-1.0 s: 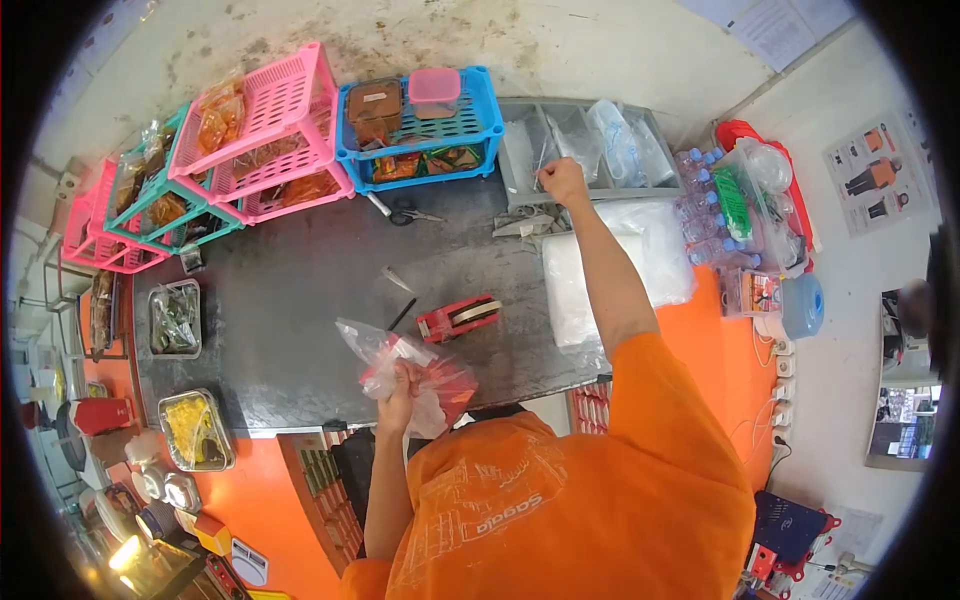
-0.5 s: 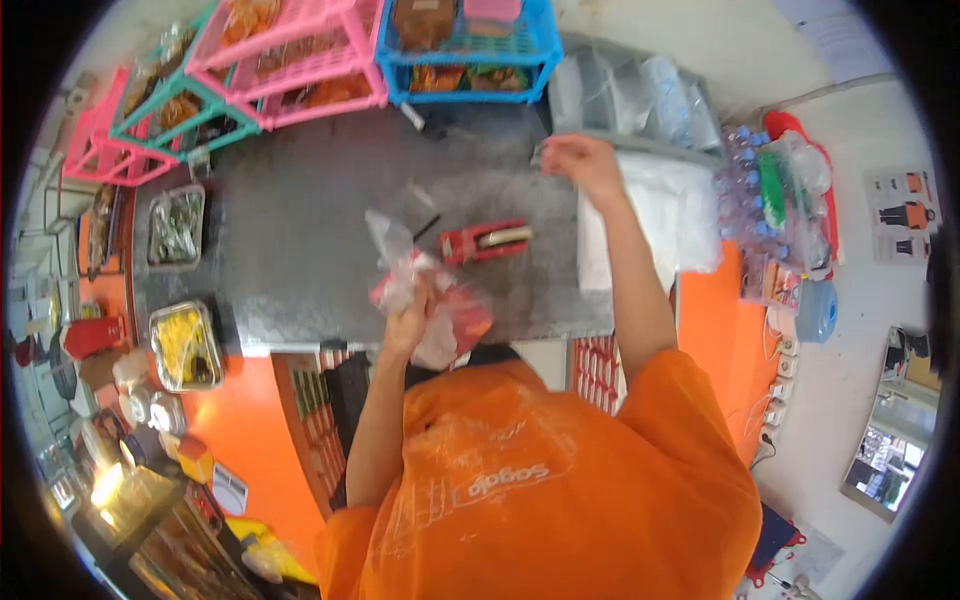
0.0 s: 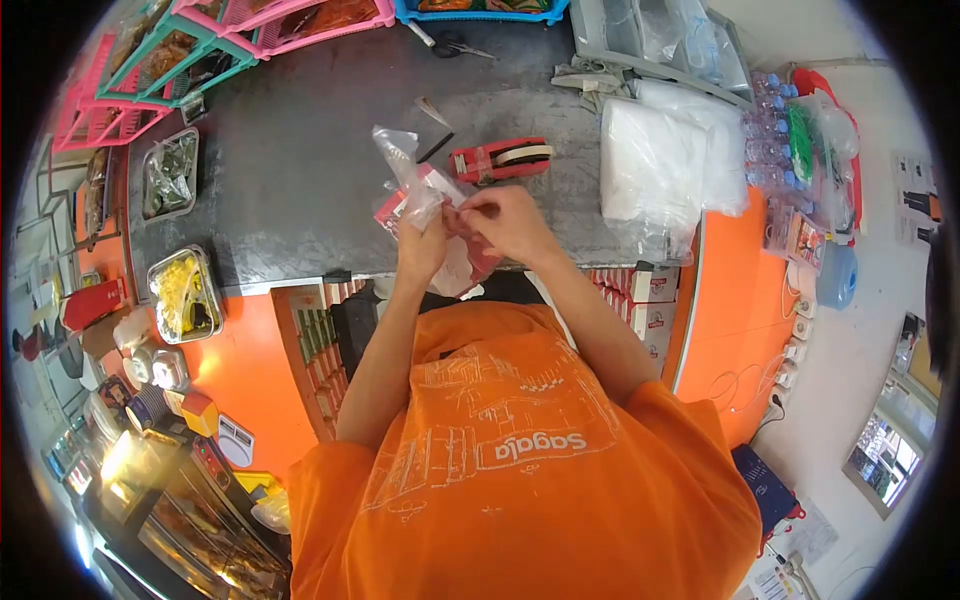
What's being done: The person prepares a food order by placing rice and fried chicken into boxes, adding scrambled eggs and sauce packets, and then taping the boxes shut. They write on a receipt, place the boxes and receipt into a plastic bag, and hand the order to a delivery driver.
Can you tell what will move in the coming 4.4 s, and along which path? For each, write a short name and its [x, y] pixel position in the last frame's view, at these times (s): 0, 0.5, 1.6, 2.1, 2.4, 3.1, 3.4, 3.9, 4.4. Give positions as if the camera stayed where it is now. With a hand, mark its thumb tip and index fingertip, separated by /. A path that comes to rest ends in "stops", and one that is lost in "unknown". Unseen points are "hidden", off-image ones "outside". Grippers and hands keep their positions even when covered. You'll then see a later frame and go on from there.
clear plastic bag with red food box: [439, 228] [432, 219] [432, 237] [431, 235] [430, 235] [429, 240] [427, 238] [449, 236] [607, 343]
left hand: [439, 197]/[452, 203] [422, 211]/[410, 195] [418, 232]/[425, 226] [423, 232]/[426, 228] [420, 230]/[422, 226] [420, 230]/[425, 226] [416, 227]/[422, 225] [397, 245]/[393, 233] [597, 350]/[579, 315]
right hand: [467, 214]/[463, 211] [446, 226]/[435, 217] [437, 235]/[441, 240] [437, 231]/[440, 239] [440, 235]/[441, 240] [432, 228]/[439, 226] [434, 242]/[432, 230] [506, 208]/[509, 207] [643, 364]/[615, 316]

